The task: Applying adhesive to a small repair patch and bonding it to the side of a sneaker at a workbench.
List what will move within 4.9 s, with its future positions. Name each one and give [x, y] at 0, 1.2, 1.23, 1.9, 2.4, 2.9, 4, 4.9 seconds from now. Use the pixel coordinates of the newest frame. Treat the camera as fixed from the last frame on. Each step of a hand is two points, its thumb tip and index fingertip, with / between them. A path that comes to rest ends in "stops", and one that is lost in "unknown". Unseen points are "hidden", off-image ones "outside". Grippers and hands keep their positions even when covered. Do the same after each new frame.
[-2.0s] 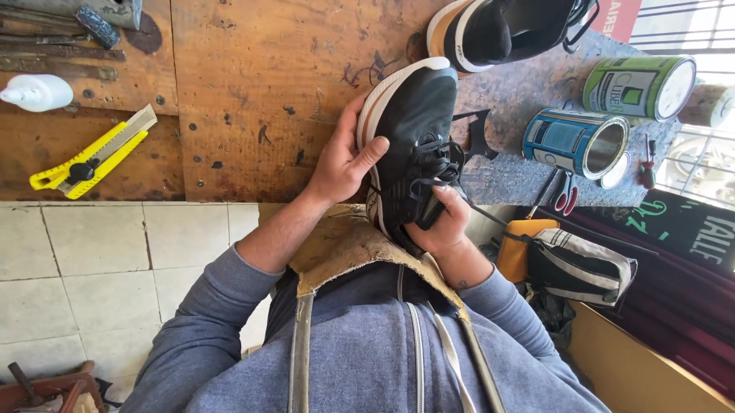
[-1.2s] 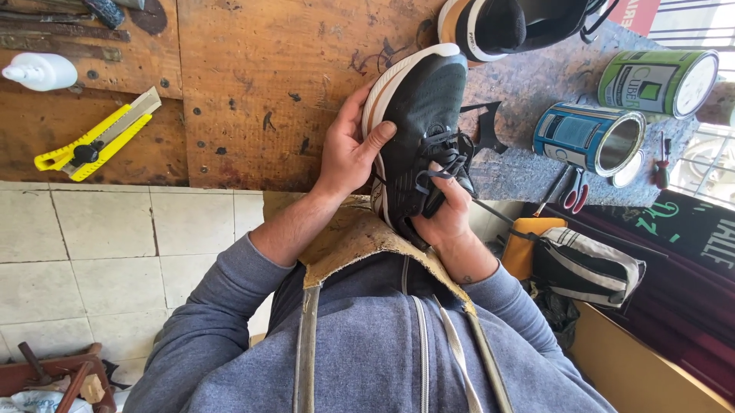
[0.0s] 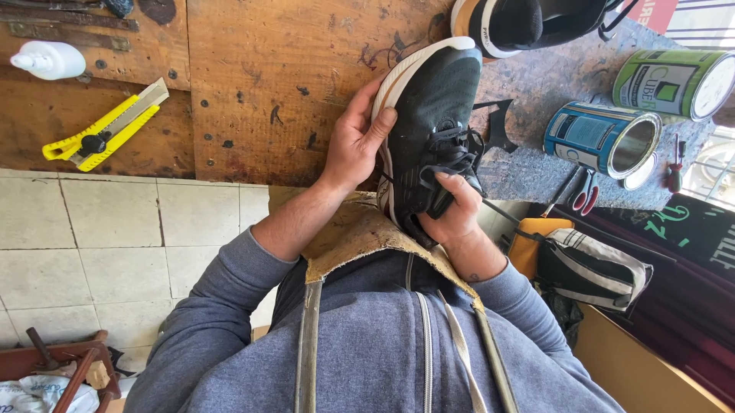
right hand: [441, 173]/[425, 150] [433, 172]/[441, 158] [433, 174]/[441, 157] [421, 157]/[429, 143] [420, 156]/[434, 140] [428, 163]/[437, 155] [431, 147]/[432, 146] [451, 164]/[445, 154]

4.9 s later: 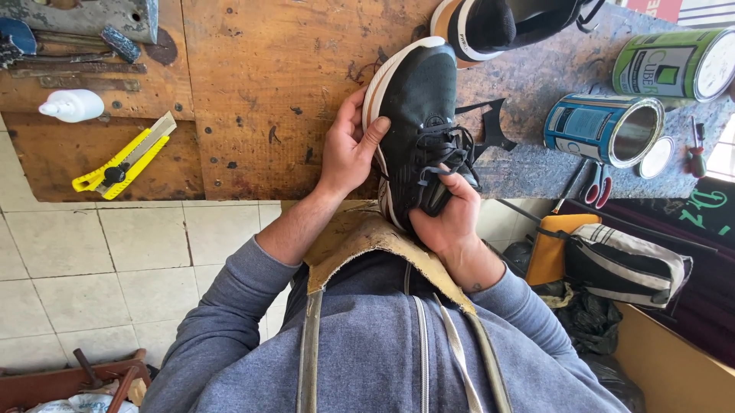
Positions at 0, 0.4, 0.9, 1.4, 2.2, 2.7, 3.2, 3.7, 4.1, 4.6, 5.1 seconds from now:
black lace-up sneaker with white and tan sole: [416, 133] [420, 137] [423, 136] [425, 135] [431, 135] [429, 134] [433, 129] stops
left hand: [385, 121]/[370, 89] [380, 124]/[368, 86] [418, 181]/[417, 121] [414, 182]/[413, 133] [411, 182]/[414, 134] [417, 181]/[419, 132] [413, 180]/[416, 128] [429, 184]/[429, 129] [429, 185]/[428, 129] [422, 189]/[418, 132] [415, 187]/[405, 127]
right hand: [438, 168]/[431, 160] [453, 169]/[435, 153] [456, 166]/[430, 148] [454, 164]/[430, 147] [451, 164]/[439, 147] [443, 167]/[432, 148] [447, 164]/[435, 146] [449, 169]/[436, 148] [453, 167]/[438, 144] [443, 170]/[429, 143] [441, 161]/[433, 150]

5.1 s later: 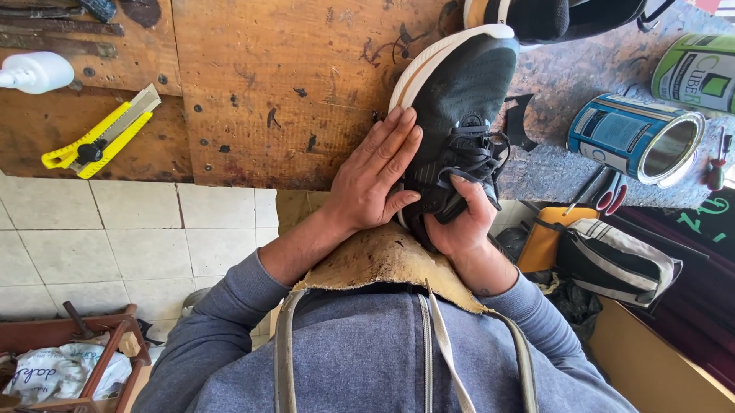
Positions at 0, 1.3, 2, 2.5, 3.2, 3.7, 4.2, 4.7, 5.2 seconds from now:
black lace-up sneaker with white and tan sole: [450, 133] [458, 130] [464, 153] [492, 177] [470, 167] [467, 168] [462, 165] stops
left hand: [427, 198]/[423, 131] [433, 190]/[435, 124] [470, 229]/[475, 160] [499, 188]/[476, 122] [484, 155]/[452, 113] [476, 152]/[452, 117] [484, 162]/[447, 120] [477, 161]/[449, 127] [463, 159]/[443, 127]
right hand: [458, 172]/[451, 158] [463, 171]/[455, 148] [502, 183]/[473, 162] [503, 189]/[490, 176] [484, 183]/[471, 167] [471, 184]/[464, 169] [464, 184]/[457, 169] [452, 182]/[443, 167] [460, 185]/[454, 170]

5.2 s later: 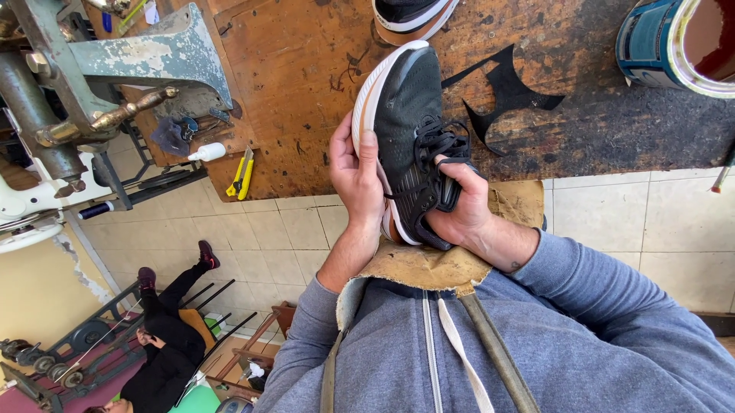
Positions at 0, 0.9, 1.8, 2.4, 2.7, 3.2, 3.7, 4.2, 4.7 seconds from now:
black lace-up sneaker with white and tan sole: [408, 143] [414, 143] [424, 146] [428, 145] [414, 143] [412, 145] [410, 142] [406, 141] [405, 150]
left hand: [366, 136]/[350, 115] [387, 125]/[373, 103] [417, 163]/[390, 118] [385, 180]/[360, 137] [444, 215]/[421, 158] [448, 219]/[399, 145] [450, 219]/[397, 138] [456, 207]/[398, 123] [459, 202]/[399, 128]
right hand: [441, 164]/[433, 151] [465, 158]/[428, 149] [471, 165]/[434, 154] [470, 164]/[435, 152] [467, 167]/[433, 157] [459, 171]/[428, 158] [458, 163]/[430, 149] [452, 152]/[418, 138] [446, 149]/[408, 139]

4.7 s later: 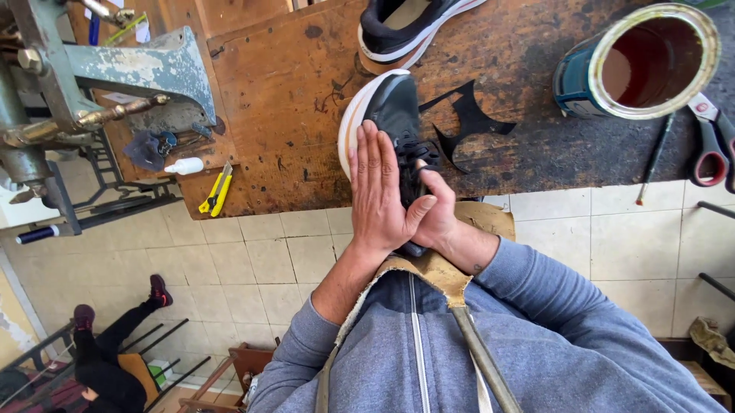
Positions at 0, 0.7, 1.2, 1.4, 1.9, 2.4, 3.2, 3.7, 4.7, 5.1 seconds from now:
black lace-up sneaker with white and tan sole: [388, 154] [432, 181] [467, 219] [469, 222] [475, 225] [470, 220] [450, 220] [452, 225] [455, 224] [461, 227]
left hand: [436, 198]/[384, 132] [465, 284]/[412, 174] [437, 216]/[412, 161] [430, 221]/[417, 168] [458, 236]/[424, 177] [463, 227]/[421, 179] [426, 224]/[391, 186] [421, 221]/[392, 187] [430, 234]/[402, 191] [452, 236]/[413, 191]
right hand: [423, 156]/[390, 147] [472, 187]/[430, 179] [527, 217]/[481, 207] [522, 226]/[481, 213] [529, 233]/[482, 220] [523, 237]/[476, 224] [490, 241]/[462, 223] [478, 265]/[472, 242] [501, 266]/[461, 235] [504, 265]/[464, 251]

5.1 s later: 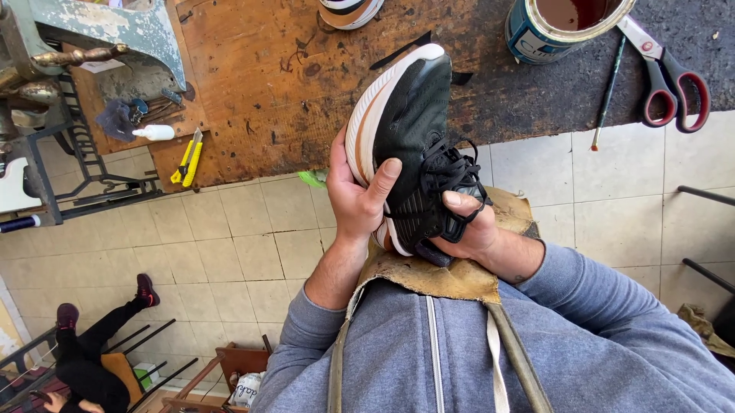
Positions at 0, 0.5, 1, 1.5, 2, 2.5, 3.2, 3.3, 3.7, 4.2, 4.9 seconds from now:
black lace-up sneaker with white and tan sole: [407, 155] [408, 152] [410, 145] [414, 142] [417, 141] [420, 143] [422, 137] [421, 136] [423, 132] [427, 130] [435, 124]
left hand: [398, 164]/[360, 123] [401, 159]/[363, 120] [388, 151]/[363, 117] [395, 148]/[368, 116] [397, 142]/[373, 118] [387, 142]/[376, 120] [374, 136]/[373, 114] [374, 133]/[373, 112] [419, 139]/[374, 99] [401, 133]/[379, 106] [431, 127]/[393, 97]
right hand: [448, 191]/[410, 178] [454, 182]/[413, 170] [457, 173]/[418, 166] [460, 174]/[421, 168] [462, 173]/[415, 169] [465, 171]/[421, 163] [464, 157]/[424, 149] [464, 155]/[422, 150] [465, 160]/[423, 156] [474, 155]/[424, 156] [479, 154]/[432, 151]

